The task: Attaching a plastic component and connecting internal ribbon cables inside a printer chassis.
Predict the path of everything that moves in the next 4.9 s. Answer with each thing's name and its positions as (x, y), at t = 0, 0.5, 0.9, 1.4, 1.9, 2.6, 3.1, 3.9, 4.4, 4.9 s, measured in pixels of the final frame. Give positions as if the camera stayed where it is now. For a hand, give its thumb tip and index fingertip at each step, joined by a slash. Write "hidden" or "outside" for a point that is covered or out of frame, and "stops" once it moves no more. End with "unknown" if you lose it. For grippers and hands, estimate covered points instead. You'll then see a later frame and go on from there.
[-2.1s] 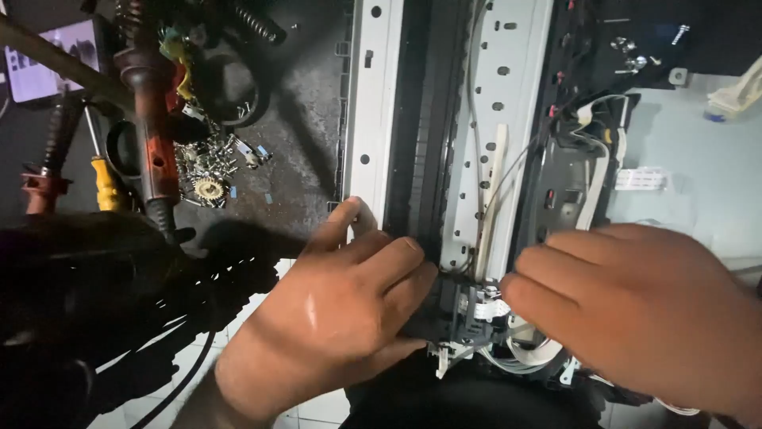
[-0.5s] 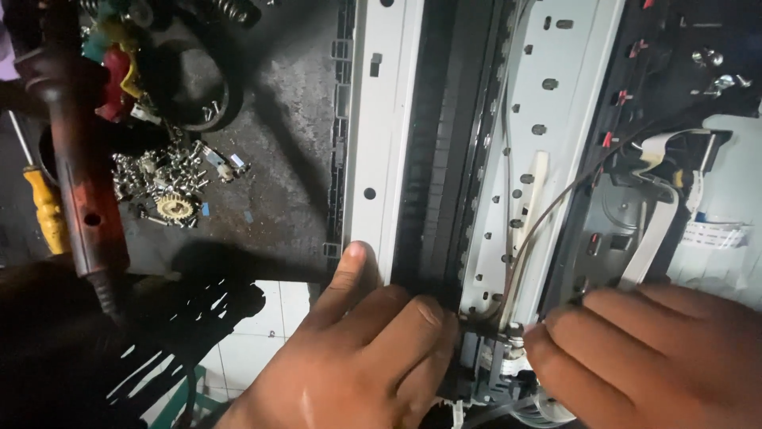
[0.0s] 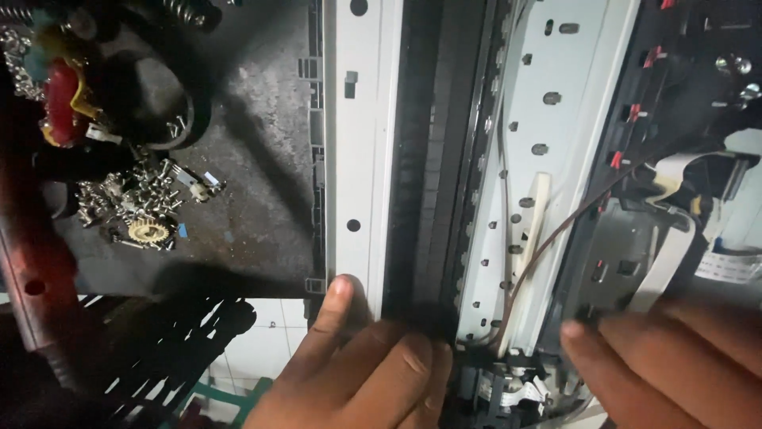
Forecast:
metal tweezers: (536, 382) (551, 393) (546, 410) (538, 389) (573, 400) (602, 392) (623, 394) outside outside outside
black plastic carriage cover: (467, 387) (463, 382) (464, 380) (465, 391) (449, 413) (433, 427) (427, 401) (425, 404) (432, 402) (414, 404)
left hand: (422, 349)/(438, 364) (432, 364)/(442, 354) (439, 361)/(446, 352) (418, 351)/(441, 364) (423, 390)/(419, 394) (409, 391)/(427, 379) outside/(443, 360) outside/(424, 390) outside/(431, 379) outside/(451, 404)
right hand: outside/(564, 321) (571, 423)/(545, 390) (535, 414)/(542, 421) (539, 405)/(545, 415) (549, 427)/(553, 375) (586, 400)/(596, 377) (598, 415)/(600, 341) outside outside outside

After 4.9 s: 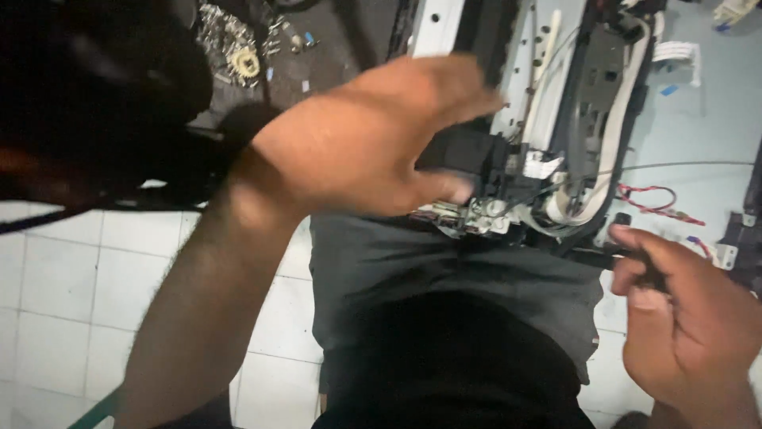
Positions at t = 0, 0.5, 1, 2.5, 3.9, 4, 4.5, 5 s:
open printer chassis: (577, 95) (571, 76) (588, 34) (599, 40) (600, 38) stops
metal tweezers: (637, 260) (616, 261) (490, 153) (466, 211) (470, 209) (475, 211) (486, 159) (483, 140)
left hand: (466, 194)/(502, 90) (383, 120)/(373, 38) (387, 138)/(356, 35) (416, 147)/(392, 39) (408, 144)/(390, 40) (410, 149)/(389, 40) (405, 146)/(390, 40) (405, 151)/(398, 44)
right hand: (645, 277)/(623, 232) (554, 249)/(577, 178) (456, 201)/(462, 121) (505, 181)/(456, 135) (468, 186)/(452, 139) (489, 187)/(454, 139) (467, 200)/(462, 132) (469, 198)/(470, 148)

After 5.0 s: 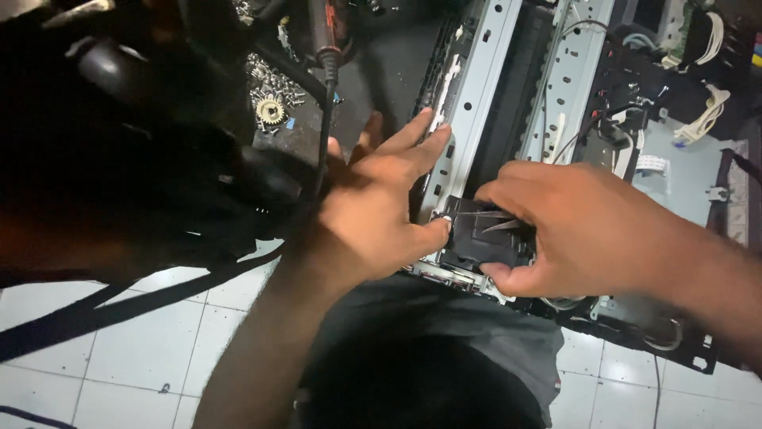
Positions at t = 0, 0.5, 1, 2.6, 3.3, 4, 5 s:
open printer chassis: (589, 137) (636, 153) (634, 158) (574, 140) (562, 149) (573, 148) (580, 142)
metal tweezers: (506, 220) (671, 285) (645, 328) (500, 309) (514, 289) (511, 277) (508, 270)
black plastic carriage cover: (485, 235) (520, 245) (523, 244) (547, 205) (540, 209) (545, 217) (552, 208)
left hand: (442, 226)/(446, 133) (498, 289)/(553, 186) (500, 277)/(518, 223) (550, 200)/(523, 199) (529, 199)/(523, 199) (556, 215)/(514, 208) (570, 205)/(522, 206)
right hand: (492, 272)/(493, 225) (662, 277)/(689, 244) (613, 298)/(623, 296) (536, 337)/(530, 320) (550, 321)/(531, 289) (524, 353)/(515, 275) (518, 347)/(536, 291)

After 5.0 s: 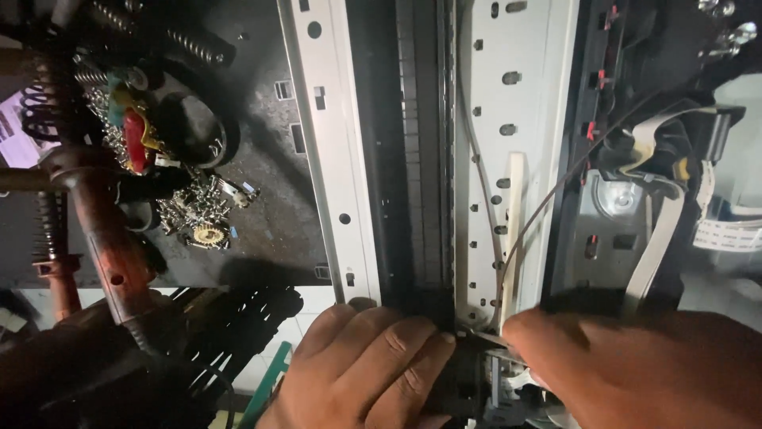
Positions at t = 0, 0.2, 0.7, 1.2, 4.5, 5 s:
open printer chassis: (554, 185) (553, 184) (566, 186) (621, 208) (539, 169) (543, 171)
metal tweezers: (498, 344) (495, 349) (511, 355) outside hidden hidden
black plastic carriage cover: (462, 379) (465, 382) (465, 386) (440, 373) stops
left hand: (452, 422)/(443, 342) (456, 420)/(444, 344) (460, 410)/(442, 345) (450, 415)/(441, 328) (432, 397)/(416, 331) (422, 390)/(420, 333)
right hand: outside/(537, 373) outside/(535, 383) (557, 408)/(544, 365) outside unknown

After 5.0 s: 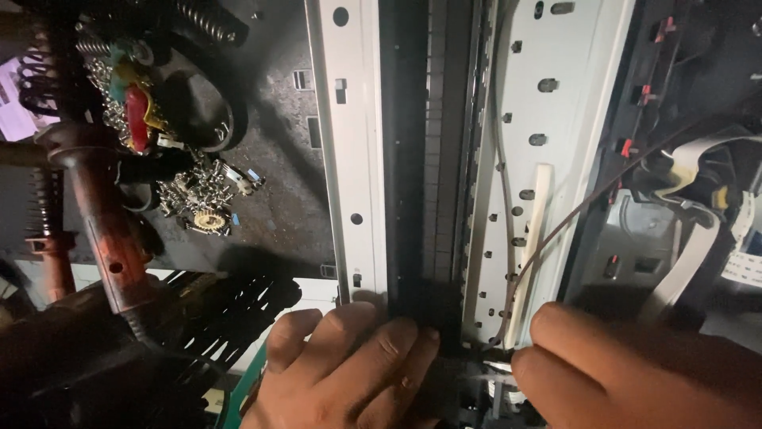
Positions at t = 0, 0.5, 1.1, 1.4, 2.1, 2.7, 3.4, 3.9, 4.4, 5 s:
open printer chassis: (566, 191) (563, 198) (563, 216) (537, 261) (488, 376) (471, 365) (478, 375) outside outside (481, 393)
metal tweezers: hidden (490, 378) (496, 387) (464, 417) (459, 383) (462, 369) (467, 394) outside outside (466, 414)
black plastic carriage cover: (450, 387) (446, 401) (439, 414) outside (426, 368) (408, 404) (402, 394) (399, 415) (392, 416) (402, 389)
left hand: (428, 401)/(427, 342) outside/(427, 344) outside/(427, 353) outside/(411, 366) (332, 425)/(306, 410) (327, 424)/(330, 391) (330, 421)/(337, 392) (343, 405)/(355, 372) (340, 413)/(338, 384) (351, 403)/(343, 363)

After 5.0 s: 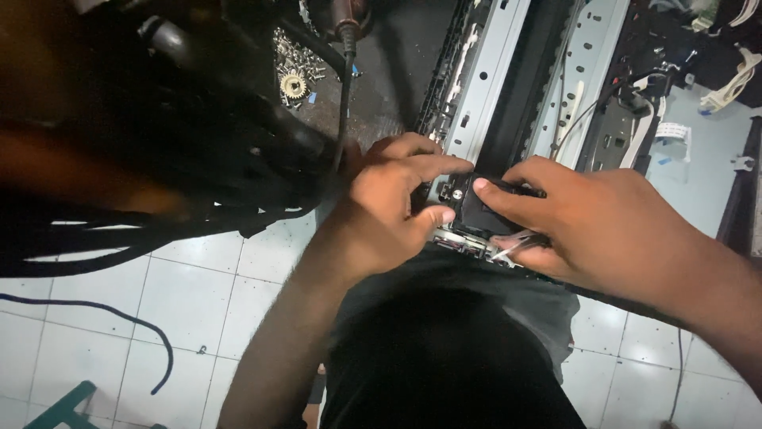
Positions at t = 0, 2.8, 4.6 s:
open printer chassis: (601, 125) (513, 217) (549, 160)
metal tweezers: (524, 241) (641, 353) hidden
black plastic carriage cover: (488, 207) (348, 190) (468, 9)
left hand: (445, 214)/(464, 162) (379, 82)/(401, 83) outside
right hand: (520, 251)/(488, 192) (602, 352)/(583, 337) (715, 311)/(673, 279)

